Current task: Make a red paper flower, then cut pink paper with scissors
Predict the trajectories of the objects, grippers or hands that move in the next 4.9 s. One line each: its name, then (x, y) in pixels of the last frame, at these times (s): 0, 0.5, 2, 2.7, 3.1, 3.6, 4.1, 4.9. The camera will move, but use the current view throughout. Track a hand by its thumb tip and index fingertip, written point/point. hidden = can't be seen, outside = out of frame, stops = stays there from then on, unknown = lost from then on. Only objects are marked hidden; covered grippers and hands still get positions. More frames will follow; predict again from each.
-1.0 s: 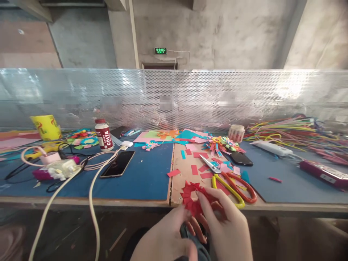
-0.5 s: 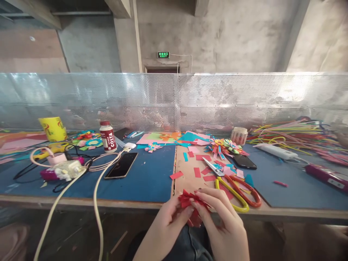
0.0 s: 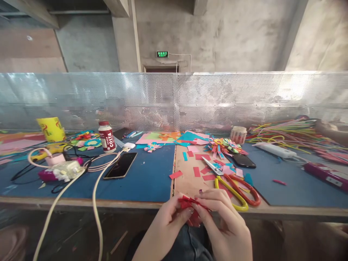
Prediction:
left hand: (194, 207)/(195, 213) (191, 204)/(193, 203) (192, 203)/(196, 209) (193, 206)/(198, 200) (194, 206)/(198, 206) (194, 206)/(195, 210) stops
right hand: (200, 206)/(197, 207) (195, 208)/(199, 185) (254, 199)/(242, 188) (195, 204)/(196, 197) (197, 204)/(199, 209) (197, 205)/(199, 210) (196, 206)/(199, 207) (194, 207)/(200, 215)

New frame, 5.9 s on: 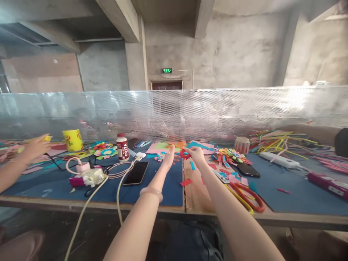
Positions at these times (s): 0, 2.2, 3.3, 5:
left hand: (177, 145)/(181, 153) (181, 161)/(182, 160) stops

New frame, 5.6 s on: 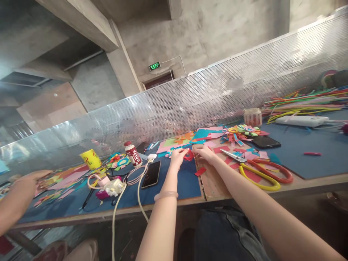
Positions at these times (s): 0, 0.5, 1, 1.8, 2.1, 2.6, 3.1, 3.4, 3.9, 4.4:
scissors with yellow and red handles: (253, 168) (253, 168) (253, 168) (253, 168) (253, 168) (253, 168) (253, 168) (253, 168) (249, 168) (250, 159)

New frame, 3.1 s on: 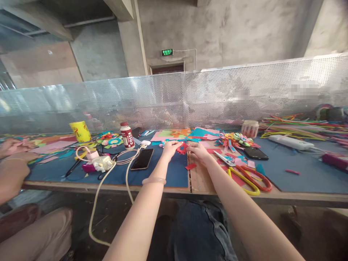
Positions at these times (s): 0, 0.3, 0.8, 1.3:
scissors with yellow and red handles: (240, 173) (240, 173) (236, 172) (239, 164)

